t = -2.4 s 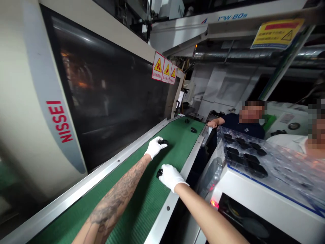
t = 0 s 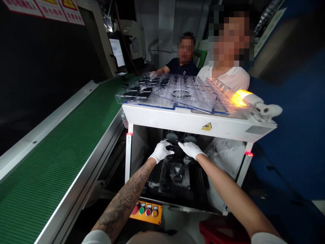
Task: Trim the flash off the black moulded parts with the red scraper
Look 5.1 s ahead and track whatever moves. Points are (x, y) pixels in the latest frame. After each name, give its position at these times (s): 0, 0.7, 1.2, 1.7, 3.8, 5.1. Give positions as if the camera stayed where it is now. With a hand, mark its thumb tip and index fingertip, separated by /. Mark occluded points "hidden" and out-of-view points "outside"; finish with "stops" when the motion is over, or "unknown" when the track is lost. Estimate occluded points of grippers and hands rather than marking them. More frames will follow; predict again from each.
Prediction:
left hand: (173, 152)/(173, 146) (156, 163)/(157, 155) (127, 215)/(128, 210) (135, 234)/(137, 212) outside unknown
right hand: (178, 142)/(182, 149) (157, 141)/(163, 147) (171, 139)/(173, 143) (178, 150)/(176, 150) outside unknown

